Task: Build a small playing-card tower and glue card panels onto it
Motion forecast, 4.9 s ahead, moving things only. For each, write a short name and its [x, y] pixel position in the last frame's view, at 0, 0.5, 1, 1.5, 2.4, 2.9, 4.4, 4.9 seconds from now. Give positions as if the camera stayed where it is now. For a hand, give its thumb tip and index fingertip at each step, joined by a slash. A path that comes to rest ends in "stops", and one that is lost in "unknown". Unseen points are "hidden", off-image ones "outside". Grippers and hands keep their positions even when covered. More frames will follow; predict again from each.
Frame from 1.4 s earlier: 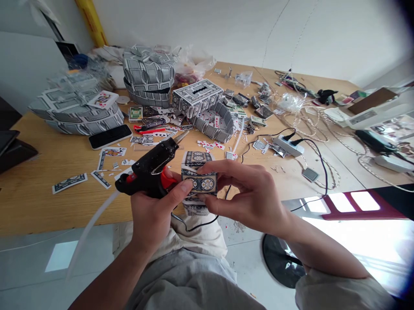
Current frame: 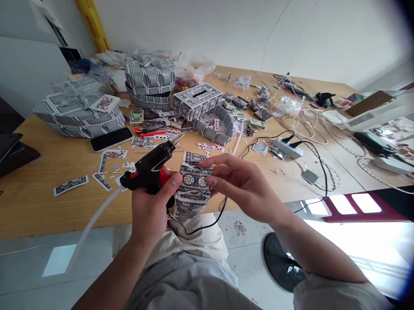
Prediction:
black and red hot glue gun: [151, 168] [121, 200] [143, 219] [165, 224] [165, 222] [162, 220] [158, 215] [161, 218]
small playing-card tower: [193, 183] [200, 180] [198, 180] [198, 178] [198, 178] [198, 176] [199, 171] [200, 172]
left hand: [177, 174]/[168, 173] [145, 194]/[147, 194] [160, 220]/[162, 217] [177, 227]/[177, 224] [177, 224]/[177, 223] [174, 221]/[173, 221] [173, 216]/[169, 218] [174, 216]/[171, 219]
right hand: [206, 180]/[200, 166] [211, 172]/[207, 156] [207, 173]/[206, 153] [208, 173]/[205, 154] stops

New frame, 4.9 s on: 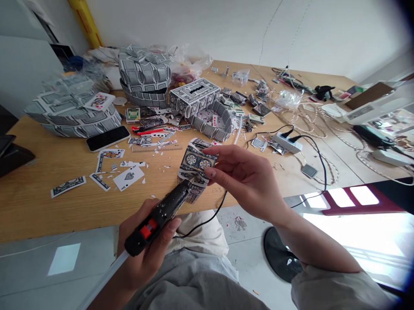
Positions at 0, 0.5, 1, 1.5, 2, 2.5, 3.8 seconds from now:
black and red hot glue gun: [159, 217] [166, 222] [120, 209] [135, 183] [144, 186] [143, 189] [141, 198]
small playing-card tower: [197, 171] [198, 171] [203, 173] [202, 194] [205, 195] [206, 195] [203, 195]
left hand: [172, 216]/[169, 218] [179, 223]/[176, 218] [135, 215]/[149, 212] [140, 192]/[151, 204] [150, 196]/[154, 208] [147, 199]/[149, 221] [143, 207]/[148, 223]
right hand: [205, 174]/[202, 153] [206, 173]/[204, 154] [209, 180]/[222, 157] [211, 190]/[211, 167] [210, 192]/[210, 170] [209, 197]/[208, 167] [209, 197]/[210, 172]

